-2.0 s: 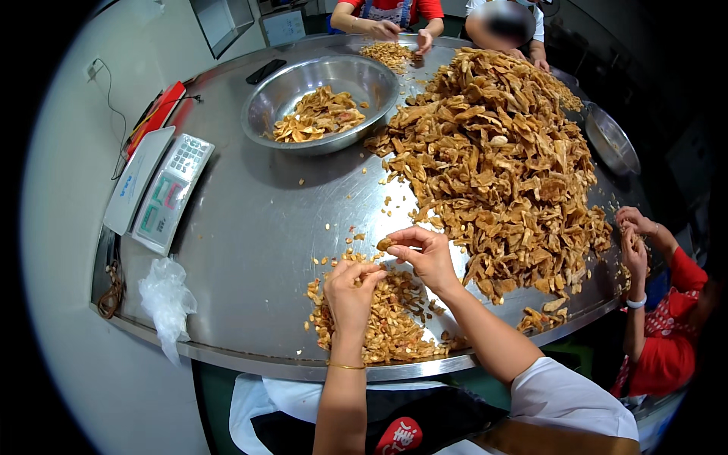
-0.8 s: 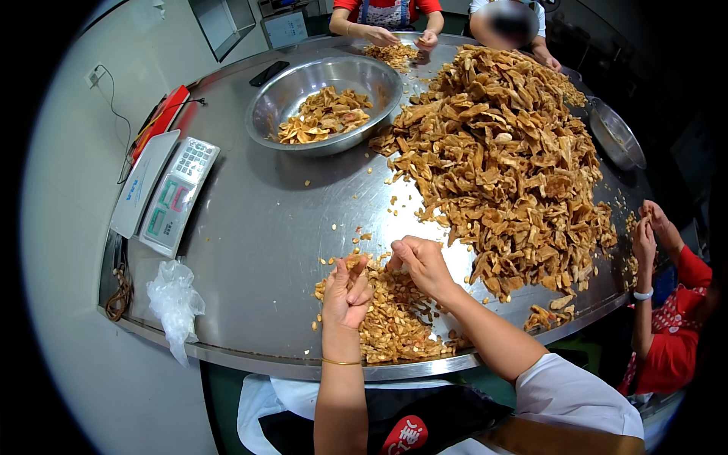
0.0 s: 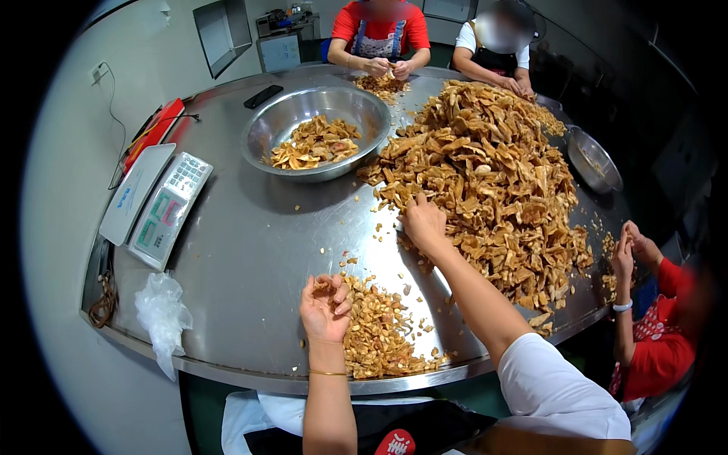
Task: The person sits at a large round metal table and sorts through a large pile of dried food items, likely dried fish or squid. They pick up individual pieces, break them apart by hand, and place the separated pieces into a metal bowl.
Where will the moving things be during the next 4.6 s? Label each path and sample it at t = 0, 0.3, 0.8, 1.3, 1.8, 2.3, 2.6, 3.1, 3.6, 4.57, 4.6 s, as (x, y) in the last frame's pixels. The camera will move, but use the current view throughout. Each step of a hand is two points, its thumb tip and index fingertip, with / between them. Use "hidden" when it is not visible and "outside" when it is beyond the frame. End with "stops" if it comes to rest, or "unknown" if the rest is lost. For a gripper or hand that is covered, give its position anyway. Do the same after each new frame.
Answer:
pale golden seeded dried slice: hidden hidden (407, 225) (374, 280) (369, 281) (367, 284) (366, 281) (373, 286) (376, 287) (367, 291) (368, 291)
left hand: (315, 278)/(326, 276) (323, 277)/(330, 272) (336, 274)/(344, 271) (371, 283)/(366, 277) (368, 285)/(361, 274) (365, 283)/(361, 279) (358, 281)/(359, 278) (359, 284)/(361, 280) (372, 287)/(366, 283) (353, 285)/(361, 285) (354, 286)/(361, 285)
right hand: (411, 220)/(412, 214) (414, 217)/(416, 212) (404, 226)/(403, 223) (378, 288)/(378, 280) (376, 287)/(372, 278) (371, 298)/(369, 281) (378, 287)/(374, 277) (381, 275)/(371, 277) stops

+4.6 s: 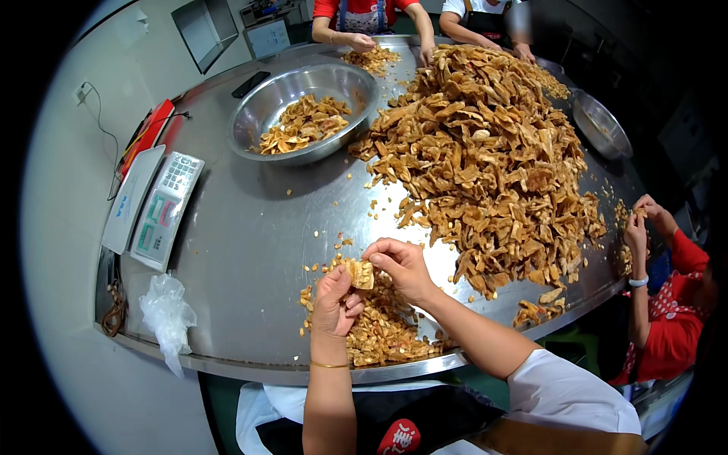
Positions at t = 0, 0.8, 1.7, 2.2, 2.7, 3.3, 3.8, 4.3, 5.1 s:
pale golden seeded dried slice: (359, 274) (351, 276) (354, 273) (353, 260) (348, 270) (316, 267) (313, 284) (328, 284) hidden
flat golden-brown dried slice: hidden hidden hidden hidden hidden hidden hidden (520, 193) (382, 240)
left hand: (345, 270)/(353, 269) (340, 267)/(343, 269) (345, 259)/(350, 265) (342, 263)/(349, 264) (334, 264)/(341, 267) (299, 263)/(308, 269) (299, 264)/(307, 270) (320, 265)/(319, 255) (387, 254)/(368, 232)
right hand: (372, 254)/(365, 255) (363, 282)/(355, 265) (366, 287)/(373, 276) (365, 276)/(349, 266) (355, 283)/(359, 276) (374, 287)/(385, 277) (503, 231)/(506, 222) (528, 192)/(529, 188) (393, 234)/(388, 235)

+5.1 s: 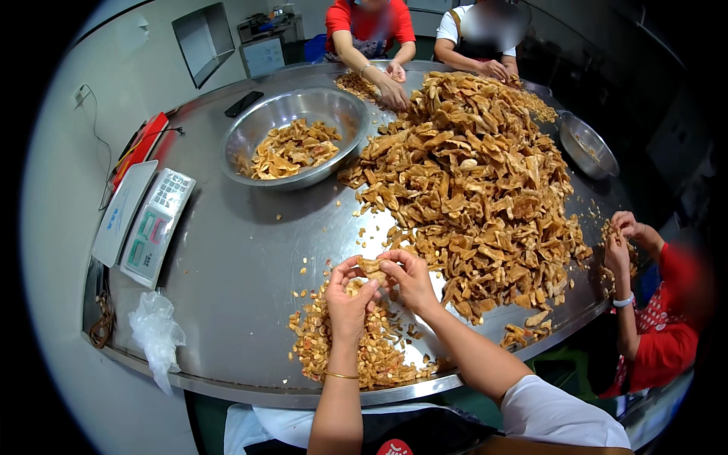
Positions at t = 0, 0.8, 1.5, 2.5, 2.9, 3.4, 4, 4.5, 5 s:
flat golden-brown dried slice: (371, 268) (366, 292) (349, 278) (365, 267) (361, 283) (369, 282) (350, 286) (355, 301) (356, 279)
left hand: (375, 282)/(357, 261) (349, 277)/(353, 279) (342, 281)/(340, 280) (341, 284)/(339, 277) (343, 283)/(349, 287) (369, 287)/(363, 284) (328, 282)/(337, 291) (335, 284)/(348, 285) (329, 277)/(348, 277)
right hand: (381, 262)/(377, 263) (368, 272)/(374, 274) (356, 290)/(352, 274) (378, 263)/(376, 258) (370, 277)/(364, 270) (376, 264)/(371, 264) (366, 284)/(361, 257) (370, 297)/(356, 275) (366, 284)/(362, 271)

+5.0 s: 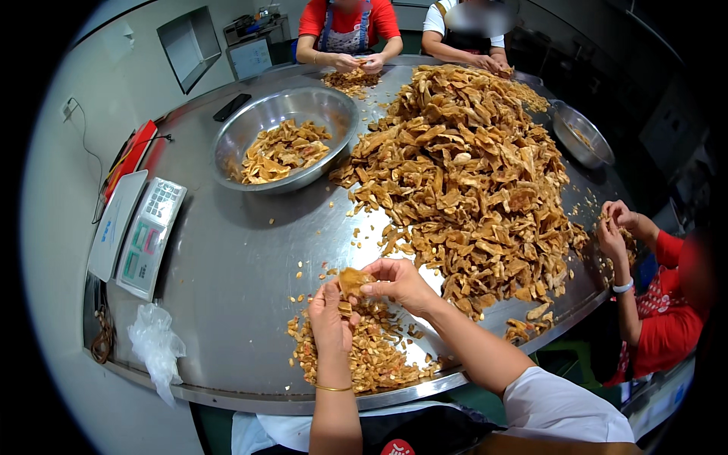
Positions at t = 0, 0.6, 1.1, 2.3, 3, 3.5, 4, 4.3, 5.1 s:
flat golden-brown dried slice: (354, 281) (358, 286) (334, 256) hidden hidden hidden hidden hidden hidden
left hand: (326, 281)/(345, 279) (315, 292)/(344, 263) (298, 307)/(288, 277) (350, 308)/(342, 299) (333, 294)/(335, 294) (321, 294)/(309, 287) (329, 295)/(327, 289) (336, 297)/(337, 292) (326, 294)/(322, 286)
right hand: (364, 286)/(359, 272) (346, 297)/(347, 263) (342, 232)/(330, 232) (355, 299)/(348, 288) (350, 291)/(345, 288) (357, 289)/(355, 289) (377, 187)/(364, 181) (401, 236)/(396, 233) (390, 249)/(386, 236)

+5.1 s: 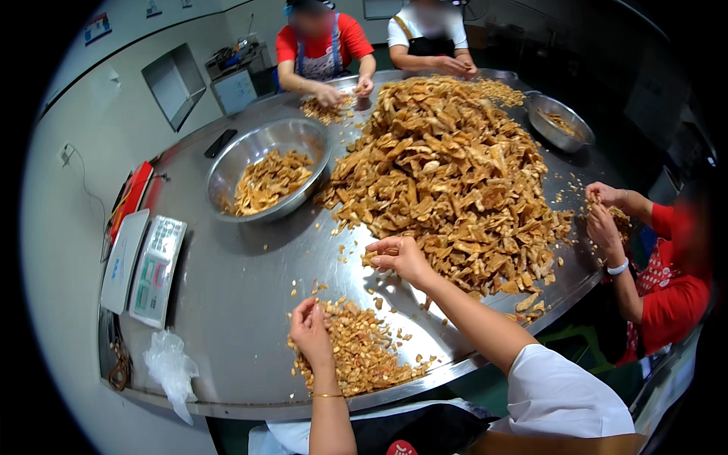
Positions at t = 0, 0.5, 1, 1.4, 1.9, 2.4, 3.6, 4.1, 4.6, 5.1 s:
small tan dried slice: (370, 258) (344, 298) (335, 309) (338, 310) (319, 316) (320, 313) hidden hidden hidden hidden
broad brown dried slice: hidden hidden hidden hidden hidden (434, 173) (353, 304) (353, 307) (330, 315) (332, 320)
left hand: (319, 306)/(315, 299) (341, 309)/(336, 302) (342, 315)/(332, 309) (326, 309)/(327, 306) (308, 310)/(310, 309) (302, 307)/(305, 305) (344, 307)/(347, 312) (350, 310)/(346, 302) (313, 306)/(317, 313) (313, 309)/(320, 311)
right hand: (374, 259)/(369, 248) (345, 296)/(339, 293) (338, 310)/(334, 303) (344, 301)/(335, 301) (364, 266)/(361, 261) (440, 192)/(437, 174) (354, 287)/(349, 279) (350, 291)/(352, 290) (337, 315)/(330, 300) (342, 318)/(337, 308)

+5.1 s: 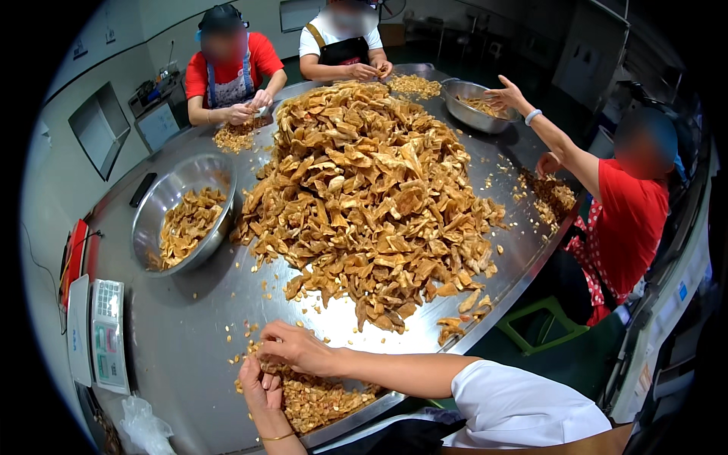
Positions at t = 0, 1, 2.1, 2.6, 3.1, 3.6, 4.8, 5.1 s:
broad brown dried slice: (268, 362) (268, 348) (278, 351) (254, 375) (247, 384) (262, 376) (268, 368) hidden
long golden dried slice: hidden hidden hidden hidden hidden hidden (347, 209) (293, 284)
left hand: (248, 353)/(256, 353) (253, 348)/(257, 352) (260, 350)/(264, 350) (222, 362)/(246, 367) (223, 363)/(241, 374) (249, 360)/(240, 347) (254, 348)/(252, 339) (254, 346)/(258, 338)
right hand: (276, 358)/(266, 351) (272, 352)/(265, 336) (275, 328)/(277, 334) (317, 295)/(303, 292) (329, 205)/(314, 195) (343, 215)/(326, 204) (350, 217)/(350, 215) (305, 279)/(301, 275)

